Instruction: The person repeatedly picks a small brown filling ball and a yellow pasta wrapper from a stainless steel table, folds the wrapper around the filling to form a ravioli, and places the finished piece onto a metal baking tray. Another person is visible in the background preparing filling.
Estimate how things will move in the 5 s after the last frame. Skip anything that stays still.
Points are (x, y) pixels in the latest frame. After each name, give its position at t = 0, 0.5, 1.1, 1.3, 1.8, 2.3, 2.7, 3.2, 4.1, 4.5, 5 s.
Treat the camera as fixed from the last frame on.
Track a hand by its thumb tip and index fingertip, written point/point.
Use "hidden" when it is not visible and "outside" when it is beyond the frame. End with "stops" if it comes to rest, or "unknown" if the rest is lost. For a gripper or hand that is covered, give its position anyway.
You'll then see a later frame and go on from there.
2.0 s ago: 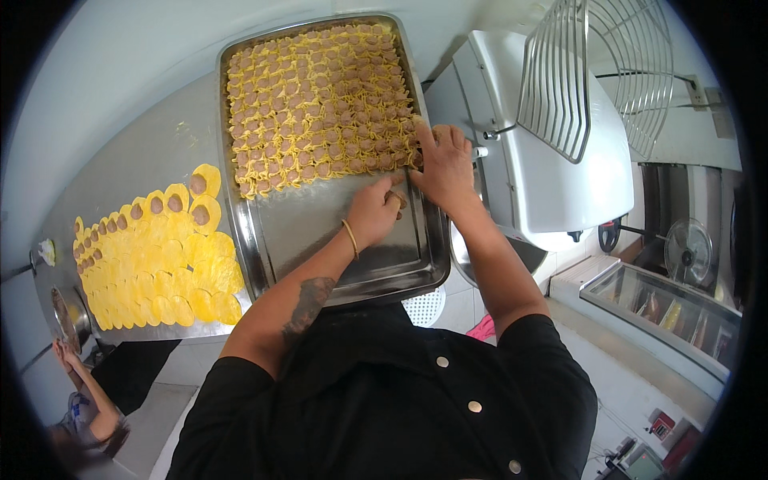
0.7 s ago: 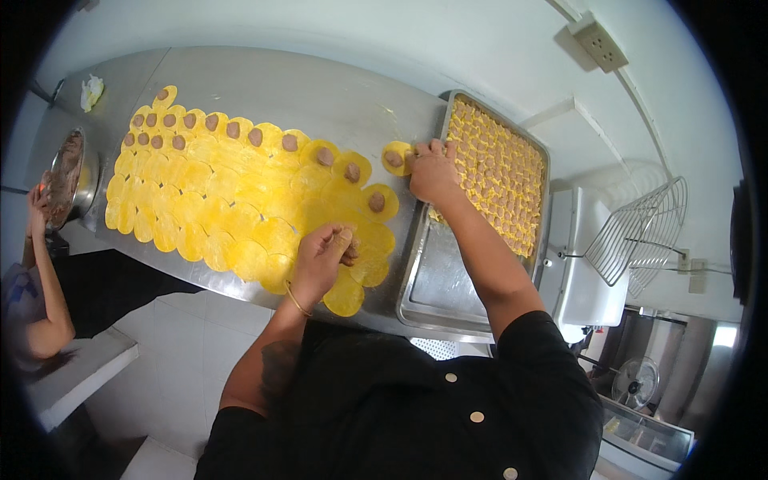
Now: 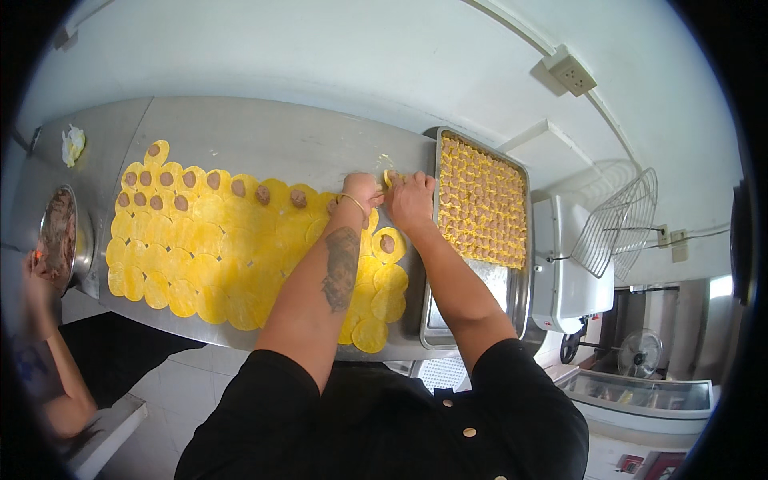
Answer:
yellow wrapper with brown filling: (386, 180) (433, 209) (475, 288) (481, 333) (446, 406) (390, 431) (400, 430) (447, 378) (450, 276) (434, 253) hidden
yellow wrapper with brown filling: (331, 205) (331, 205) (331, 205) (331, 205) (331, 205) (331, 205) (331, 205) (331, 205) (331, 205) (331, 205) (361, 217)
left hand: (377, 178)/(381, 180) (412, 191)/(421, 182) (442, 287)/(445, 278) (456, 332)/(459, 323) (411, 394)/(413, 388) (357, 406)/(357, 399) (370, 410)/(377, 392) (415, 374)/(422, 359) (419, 268)/(416, 260) (346, 306)/(350, 299) (334, 278)/(341, 279)
right hand: (392, 191)/(395, 182) (426, 222)/(423, 209) (470, 277)/(462, 270) (467, 325)/(461, 310) (439, 390)/(438, 380) (379, 417)/(407, 401) (355, 414)/(386, 377) (416, 385)/(424, 355) (435, 276)/(443, 267) (429, 259)/(434, 255) (384, 227)/(372, 214)

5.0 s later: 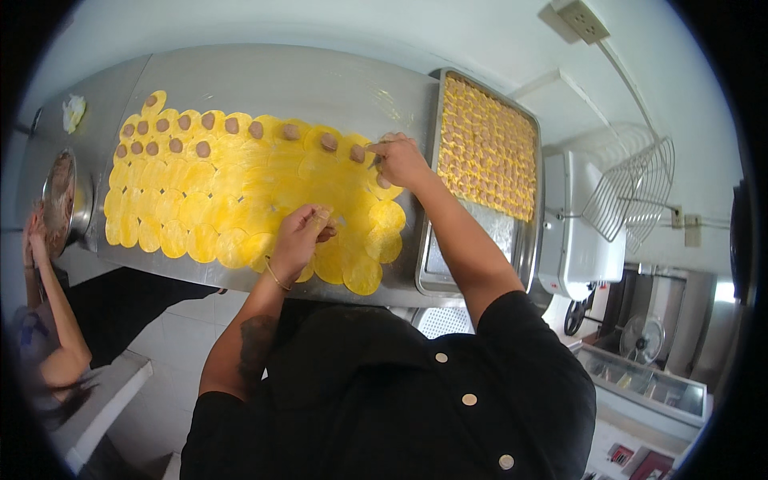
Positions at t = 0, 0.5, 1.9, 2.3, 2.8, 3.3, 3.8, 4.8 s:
yellow wrapper with brown filling: (358, 152) (397, 117) (416, 240) (373, 324) (386, 341) (400, 333) (472, 281) (463, 230)
left hand: (325, 212)/(333, 214) (369, 135)/(375, 135) (371, 238)/(378, 221) (345, 299)/(355, 284) (356, 303)/(359, 296) (364, 294)/(376, 283) (435, 275)/(443, 265) (442, 211)/(438, 204)
right hand: (383, 165)/(371, 151) (408, 133)/(404, 126) (418, 223)/(408, 202) (381, 292)/(380, 277) (389, 315)/(401, 313) (373, 307)/(421, 261) (434, 271)/(453, 241) (445, 234)/(453, 224)

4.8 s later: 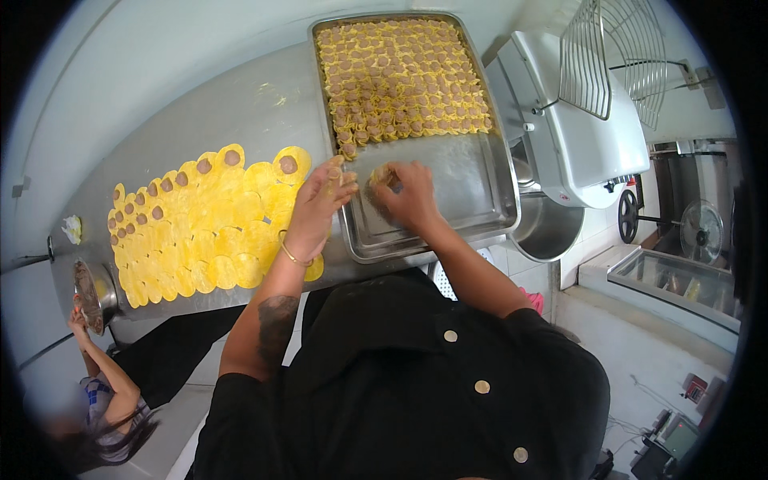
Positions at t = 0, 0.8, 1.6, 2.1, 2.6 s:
yellow wrapper with brown filling: (382, 179) (371, 153) hidden hidden hidden
yellow wrapper with brown filling: (204, 166) (204, 166) (204, 166) (256, 106) (274, 129)
left hand: (334, 173)/(343, 163) (306, 232)/(313, 224) (218, 210)/(227, 206) (278, 131)/(280, 125) (276, 128)/(281, 116)
right hand: (377, 189)/(384, 174) (364, 157)/(364, 147) (240, 133)/(228, 140) (298, 113)/(293, 106) (299, 146)/(297, 138)

